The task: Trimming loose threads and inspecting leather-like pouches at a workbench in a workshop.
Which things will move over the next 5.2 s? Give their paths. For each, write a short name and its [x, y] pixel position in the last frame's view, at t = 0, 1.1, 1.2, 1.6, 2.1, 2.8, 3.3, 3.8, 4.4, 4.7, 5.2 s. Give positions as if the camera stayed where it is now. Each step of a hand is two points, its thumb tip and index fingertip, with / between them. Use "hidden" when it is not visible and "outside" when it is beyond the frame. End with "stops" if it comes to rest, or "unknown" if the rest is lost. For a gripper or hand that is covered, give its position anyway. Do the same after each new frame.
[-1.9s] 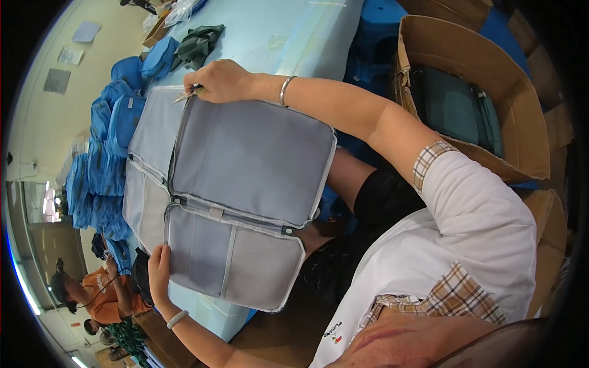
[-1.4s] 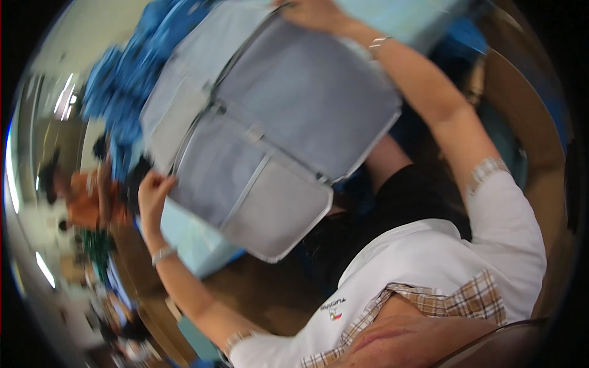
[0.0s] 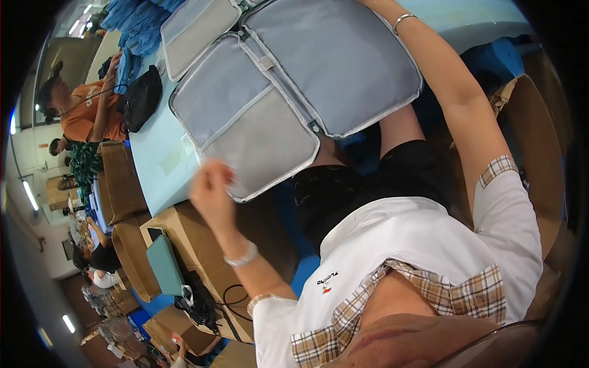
green zip pouch with gray lining: [290, 87] [337, 56] [337, 55] [342, 80] [311, 51] [311, 51] [316, 48] [318, 45] [324, 43] [329, 47] [318, 42]
thread snips: hidden [413, 80] [416, 82] [428, 78] [436, 69] [402, 87] [403, 99] [403, 93] [415, 84] [420, 78] [406, 93]
left hand: [215, 162]/[224, 162] [345, 133]/[359, 103] [354, 137]/[361, 108] [284, 109]/[284, 99] [297, 98]/[294, 83] [323, 91]/[330, 89] [331, 93]/[332, 81] [331, 88]/[335, 79] [326, 89]/[334, 81] [332, 90]/[339, 81] [345, 78]/[345, 70]
right hand: outside [417, 80]/[397, 83] [409, 86]/[398, 82] [417, 88]/[406, 76] [437, 64]/[415, 61] [380, 98]/[386, 87] [388, 98]/[389, 94] [391, 99]/[391, 95] [399, 100]/[394, 88] [405, 83]/[400, 88] [378, 105]/[398, 95]

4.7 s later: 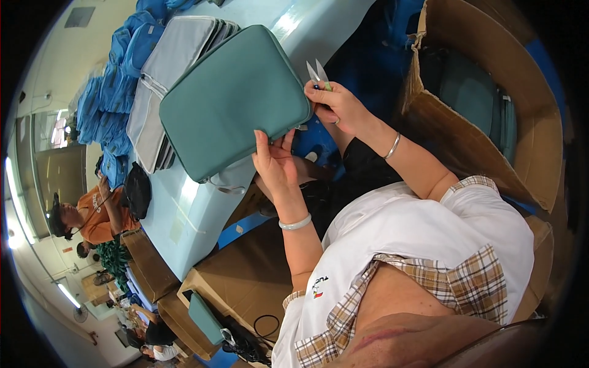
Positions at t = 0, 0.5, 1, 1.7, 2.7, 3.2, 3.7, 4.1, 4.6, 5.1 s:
green zip pouch with gray lining: [235, 101] [230, 99] [226, 101] [225, 144] [221, 155] [225, 175] [231, 184] [237, 177] [236, 149] [239, 96]
thread snips: [319, 77] [316, 97] [329, 87] [313, 118] [293, 134] [286, 112] [295, 135] [290, 117] [304, 105] [326, 34]
left hand: [255, 131]/[262, 119] [263, 115]/[264, 106] [255, 123]/[250, 115] [271, 168]/[267, 147] [250, 170]/[252, 155] [242, 221]/[245, 205] [263, 195]/[266, 178] [281, 200]/[271, 188] [264, 206]/[252, 191] [237, 195]/[231, 182]
right hand: [307, 91]/[307, 97] [296, 122]/[311, 103] [313, 86]/[320, 85] [298, 121]/[305, 115] [284, 136]/[290, 131] [273, 119]/[281, 108] [283, 140]/[290, 132] [282, 132]/[279, 121] [294, 130]/[292, 118] [297, 72]/[291, 39]

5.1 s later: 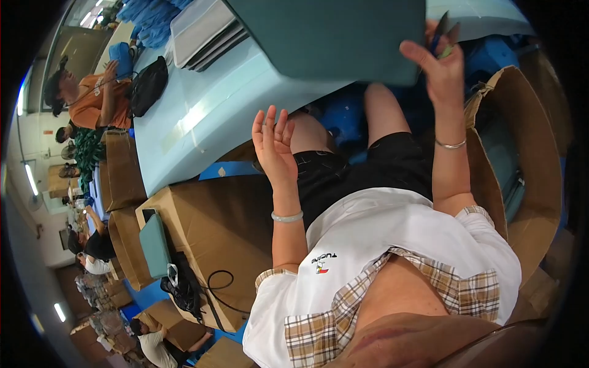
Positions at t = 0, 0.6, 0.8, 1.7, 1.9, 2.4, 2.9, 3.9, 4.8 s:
green zip pouch with gray lining: [336, 32] [289, 68] [290, 66] [283, 69] [284, 67] [282, 70] [284, 67] [278, 62] [276, 59]
thread snips: [442, 37] [375, 83] [399, 90] [382, 53] [381, 55] [384, 59] [385, 47] [254, 103] [255, 102]
left hand: [264, 125]/[262, 111] [259, 110]/[267, 97] [259, 109]/[268, 96] [291, 113]/[274, 101] [287, 112]/[273, 102] [280, 110]/[266, 104] [251, 123]/[224, 120] [254, 112]/[230, 107] [259, 110]/[237, 105]
right hand: [403, 46]/[410, 21] [366, 75]/[368, 69] [383, 91]/[386, 85] [366, 57]/[366, 53] [365, 61]/[366, 56] [367, 62]/[367, 60] [369, 49]/[373, 46] [270, 90]/[269, 88] [263, 98]/[267, 94]

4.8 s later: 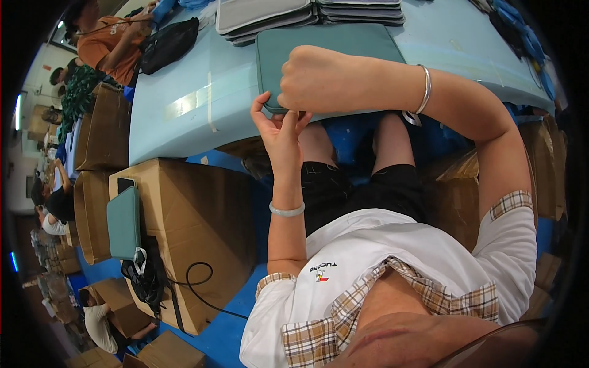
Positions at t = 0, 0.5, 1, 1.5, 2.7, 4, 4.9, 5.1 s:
green zip pouch with gray lining: [329, 63] [329, 63] [327, 64] [329, 74] [310, 89] [347, 50] [350, 49] [352, 49]
thread snips: [299, 97] [299, 97] [329, 60] [359, 26] [420, 110] [406, 88] [401, 115] [392, 119]
left hand: [295, 106]/[269, 93] [293, 110]/[269, 97] [292, 110]/[266, 98] [274, 111]/[248, 97] [289, 126]/[282, 108] [357, 113]/[362, 108] [362, 102]/[359, 103] [363, 101]/[360, 102]
right hand: [308, 95]/[315, 93] [310, 87]/[316, 83] [307, 94]/[315, 92] [354, 37]/[357, 17] [412, 100]/[407, 88] [388, 85]/[387, 83] [399, 122]/[405, 113] [392, 127]/[400, 121]

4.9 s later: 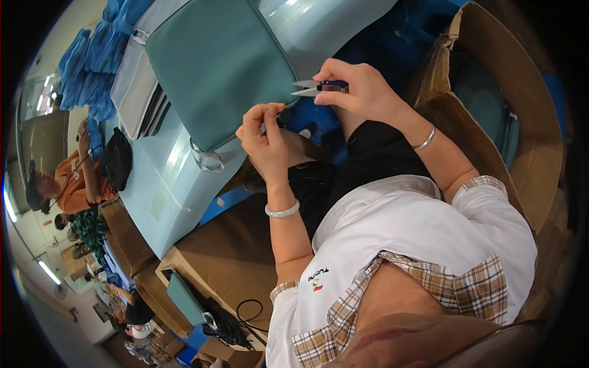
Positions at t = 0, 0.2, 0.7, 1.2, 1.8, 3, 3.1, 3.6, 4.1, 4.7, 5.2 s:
green zip pouch with gray lining: [221, 72] [222, 70] [222, 69] [222, 68] [223, 68] [256, 89] [262, 86] [265, 89] [275, 89] [213, 27] [250, 112]
thread snips: [318, 88] [314, 98] [310, 99] [310, 99] [303, 73] [352, 27] [358, 24] [359, 26] [365, 29] outside [361, 51]
left hand: [272, 107]/[271, 108] [272, 106]/[271, 107] [275, 106]/[274, 108] [276, 105]/[275, 108] [273, 116]/[275, 107] [223, 171]/[232, 146] [221, 167]/[233, 138] [229, 166]/[241, 137] [221, 163]/[222, 144] [212, 172]/[215, 142] [219, 165]/[228, 141]
right hand: [319, 99]/[322, 80] [317, 108]/[324, 93] [313, 104]/[324, 95] [314, 104]/[323, 96] [296, 90]/[293, 71] [339, 35]/[338, 37] [346, 31]/[345, 34] [350, 30]/[351, 33] [358, 34]/[357, 38] [370, 13]/[362, 3] [345, 69]/[329, 60]

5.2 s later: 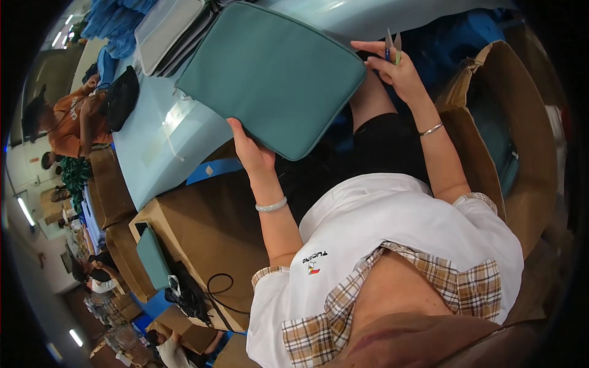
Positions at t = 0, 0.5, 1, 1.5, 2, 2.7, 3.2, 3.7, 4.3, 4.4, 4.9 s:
green zip pouch with gray lining: [271, 78] [271, 78] [271, 75] [288, 70] [530, 130] [488, 112] stops
thread snips: [393, 49] [376, 54] [377, 59] [388, 62] [554, 206] [525, 144] [442, 70] [397, 66] [379, 51] [390, 65] [380, 70]
green zip pouch with gray lining: [175, 18] [175, 18] [175, 18] [175, 18] [175, 18] [175, 18] outside outside [274, 30] [284, 34] [264, 39]
left hand: [228, 119]/[242, 100] [232, 120]/[241, 102] [240, 120]/[246, 105] [242, 111]/[255, 96] [331, 88]/[342, 71] [317, 77]/[324, 67] [221, 7]/outside [154, 5]/outside [238, 103]/[242, 95] [250, 103]/[254, 93] [263, 107]/[261, 98]
right hand: [374, 61]/[362, 49] [364, 58]/[352, 58] [364, 67]/[356, 65] [378, 78]/[373, 58] [552, 193]/[554, 179] [522, 141]/[518, 141] [434, 67]/[429, 63] [389, 69]/[382, 67] [369, 53]/[352, 54] [376, 62]/[365, 58] [362, 83]/[364, 83]

